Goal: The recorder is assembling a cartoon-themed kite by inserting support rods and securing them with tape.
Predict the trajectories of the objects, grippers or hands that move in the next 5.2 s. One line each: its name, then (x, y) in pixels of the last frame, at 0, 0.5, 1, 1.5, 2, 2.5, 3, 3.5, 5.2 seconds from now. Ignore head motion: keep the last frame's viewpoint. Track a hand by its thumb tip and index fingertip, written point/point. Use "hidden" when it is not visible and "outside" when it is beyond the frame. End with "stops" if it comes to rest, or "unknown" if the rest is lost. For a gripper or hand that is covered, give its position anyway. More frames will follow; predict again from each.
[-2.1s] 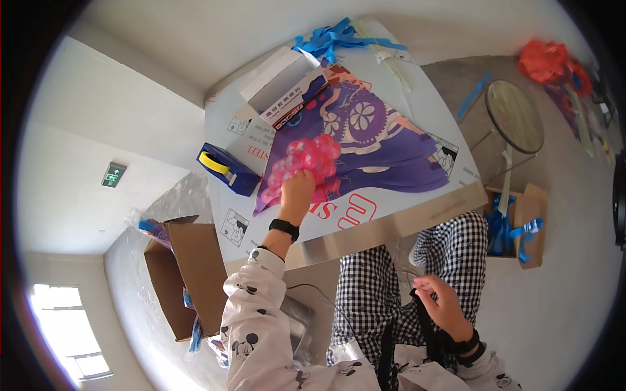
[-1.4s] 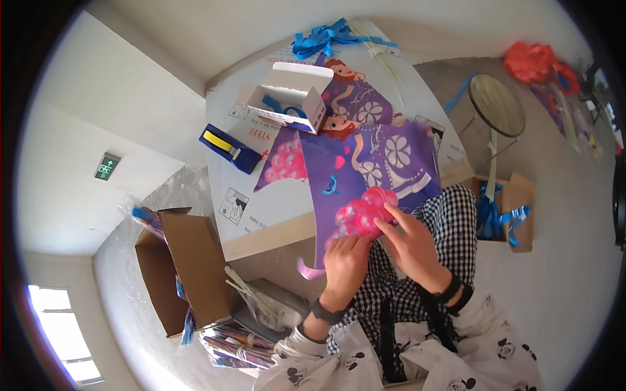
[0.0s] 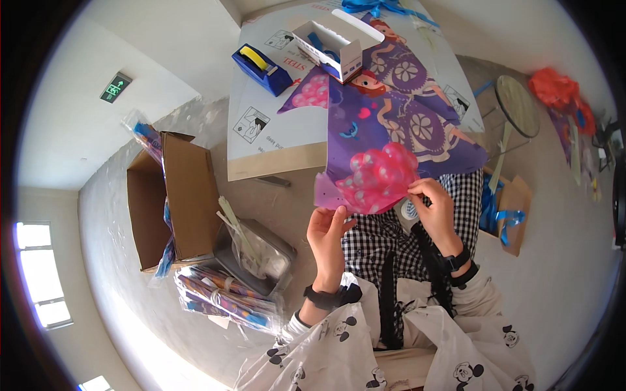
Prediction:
purple princess kite sheet: (391, 147) (391, 146) (391, 142) (390, 144) (390, 150) (395, 137) (392, 140) (399, 138) (419, 133)
left hand: (339, 208)/(338, 203) (326, 208)/(331, 207) (336, 212)/(339, 209) (338, 219)/(319, 199) (300, 228)/(295, 213) (345, 199)/(356, 202) (343, 209)/(351, 208) (327, 217)/(325, 211) (326, 157)/(310, 148)
right hand: (410, 193)/(414, 190) (406, 198)/(405, 194) (340, 214)/(337, 198) (346, 209)/(352, 202) (437, 150)/(440, 160) (362, 207)/(378, 204) (365, 194)/(364, 206) (473, 89)/(466, 93) (550, 195)/(543, 191)

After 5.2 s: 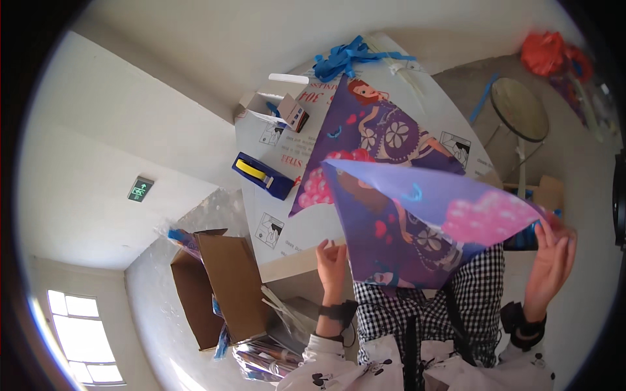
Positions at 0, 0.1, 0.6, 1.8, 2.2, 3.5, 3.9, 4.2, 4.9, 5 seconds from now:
purple princess kite sheet: (416, 215) (414, 218) (429, 231) (478, 251) (486, 247) (553, 250) (559, 226) (484, 214) (373, 184) (372, 185)
purple princess kite sheet: hidden hidden (476, 208) (379, 172) (364, 163) (315, 152) stops
left hand: (342, 247)/(327, 240) (341, 239)/(335, 234) (332, 211)/(337, 209) (303, 143)/(306, 147) (333, 173)/(320, 154) (480, 279)/(475, 267) (462, 265)/(463, 248) (412, 237)/(415, 231) (348, 219)/(349, 216) (349, 219)/(350, 215)
right hand: (562, 240)/(553, 237) (579, 241)/(570, 238) (517, 304)/(516, 310) unknown

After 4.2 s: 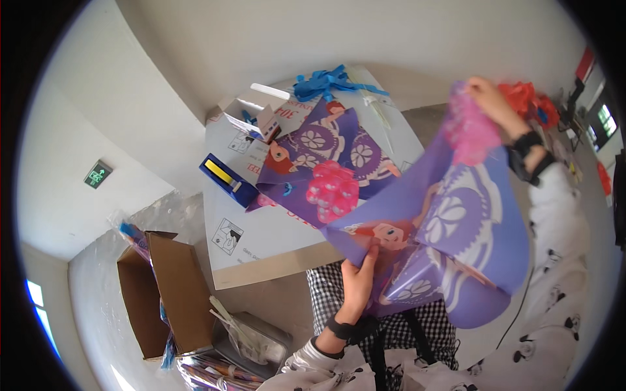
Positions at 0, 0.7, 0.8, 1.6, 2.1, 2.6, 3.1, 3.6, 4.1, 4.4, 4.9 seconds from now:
purple princess kite sheet: (440, 230) (335, 201) (334, 202) (342, 207) (359, 203) (363, 200) stops
left hand: (374, 248)/(376, 243) (309, 231)/(309, 229) (310, 231)/(310, 228) (298, 239)/(295, 235) (291, 244)/(289, 242) (338, 237)/(334, 217) (346, 245)/(346, 225) (329, 248)/(323, 225) (332, 240)/(331, 223) (353, 235)/(355, 218) (354, 238)/(356, 218)
right hand: (466, 90)/(465, 89) (379, 176)/(391, 151) (382, 185)/(396, 165) (407, 187)/(405, 179) (424, 218)/(430, 202) (397, 241)/(393, 220) (355, 237)/(352, 221) (405, 212)/(408, 197) (408, 204)/(408, 189) (364, 234)/(362, 219) (363, 234)/(364, 218)

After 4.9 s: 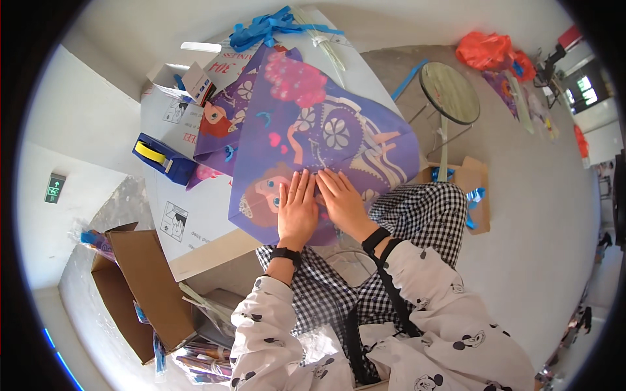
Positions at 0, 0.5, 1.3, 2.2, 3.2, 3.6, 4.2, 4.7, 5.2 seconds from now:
left hand: (312, 200)/(311, 176) (312, 198)/(311, 175) (275, 211)/(255, 191) (285, 180)/(267, 164) (238, 197)/(215, 188) (248, 183)/(220, 177) (215, 304)/(208, 299) (192, 284)/(191, 283) (184, 291)/(185, 291)
right hand: (321, 195)/(320, 177) (401, 144)/(408, 132) (380, 156)/(393, 132) (285, 168)/(287, 143) (393, 116)/(403, 104) (414, 108)/(423, 97) (462, 195)/(465, 181) (475, 201)/(477, 188) (473, 203)/(476, 189)

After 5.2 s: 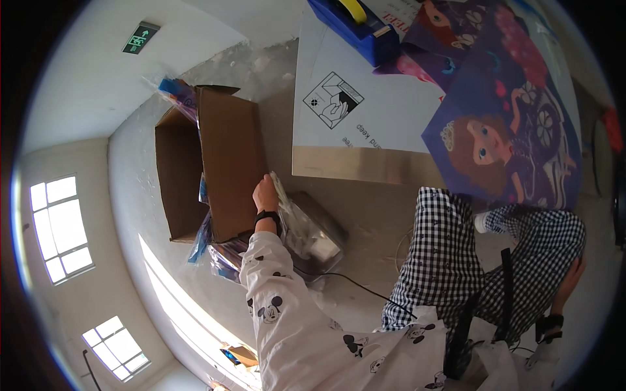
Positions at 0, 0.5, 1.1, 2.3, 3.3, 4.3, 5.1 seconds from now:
small white cardboard box: outside outside outside outside (378, 148) (365, 135) (382, 131)
thin white kite rod: hidden hidden (326, 309) (498, 149) (542, 148) (522, 151) (519, 145)
blue ribbon strip: hidden hidden hidden hidden (306, 142) (328, 107) (329, 97)
left hand: (269, 182)/(269, 183) (263, 183)/(261, 177) (163, 366)/(94, 344) outside (279, 213)/(289, 203) (255, 139)/(281, 136) (301, 107)/(308, 110)
right hand: (576, 262)/(582, 251) (571, 265)/(577, 255) (452, 309)/(498, 271) (513, 228)/(502, 228) (527, 228)/(516, 225) (517, 229)/(507, 227) (516, 227)/(505, 226)

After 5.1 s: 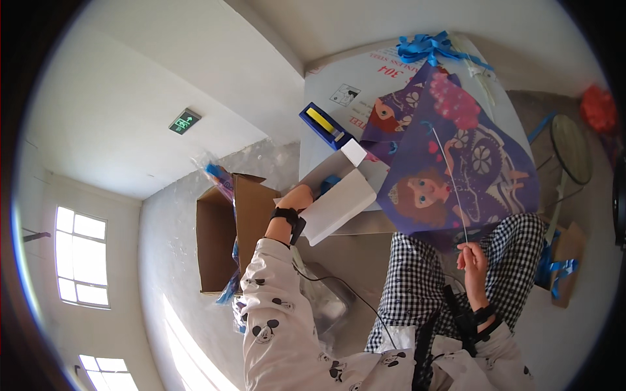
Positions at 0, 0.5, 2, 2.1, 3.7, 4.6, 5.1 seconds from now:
small white cardboard box: (333, 194) (333, 194) (345, 208) (345, 209) (327, 202) stops
thin white kite rod: (453, 183) (456, 181) (464, 183) (463, 184) (438, 294) (458, 334) (456, 329)
blue ribbon strip: (330, 183) (254, 145) (369, 68) stops
left hand: (304, 190)/(310, 192) (216, 148)/(223, 127) (327, 211)/(325, 205) (327, 210)/(325, 203) (361, 284)/(370, 273) (408, 311)/(422, 299) (410, 304)/(422, 294)
right hand: (468, 246)/(459, 249) (468, 244)/(460, 246) (470, 246)/(461, 248) (471, 246)/(462, 248) (498, 338)/(491, 334) (492, 366)/(488, 360) (493, 364)/(489, 357)

